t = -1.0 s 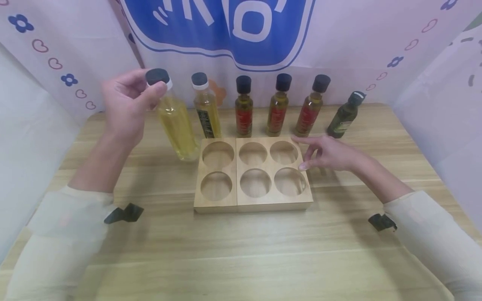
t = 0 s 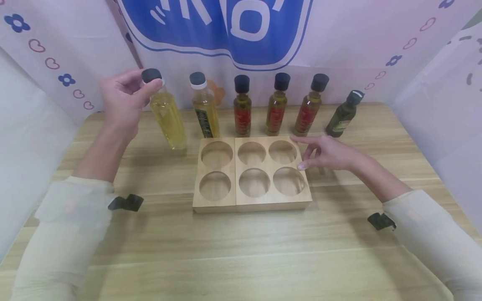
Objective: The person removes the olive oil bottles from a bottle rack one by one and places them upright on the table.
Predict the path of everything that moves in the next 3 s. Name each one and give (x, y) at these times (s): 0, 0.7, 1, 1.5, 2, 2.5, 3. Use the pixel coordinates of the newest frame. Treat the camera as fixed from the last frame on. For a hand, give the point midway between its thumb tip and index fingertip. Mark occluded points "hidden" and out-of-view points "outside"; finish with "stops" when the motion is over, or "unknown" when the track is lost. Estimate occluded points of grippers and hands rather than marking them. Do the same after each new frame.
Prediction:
left hand: (153, 78) (151, 73) (153, 73) (148, 75) (145, 79) (144, 81) (144, 83)

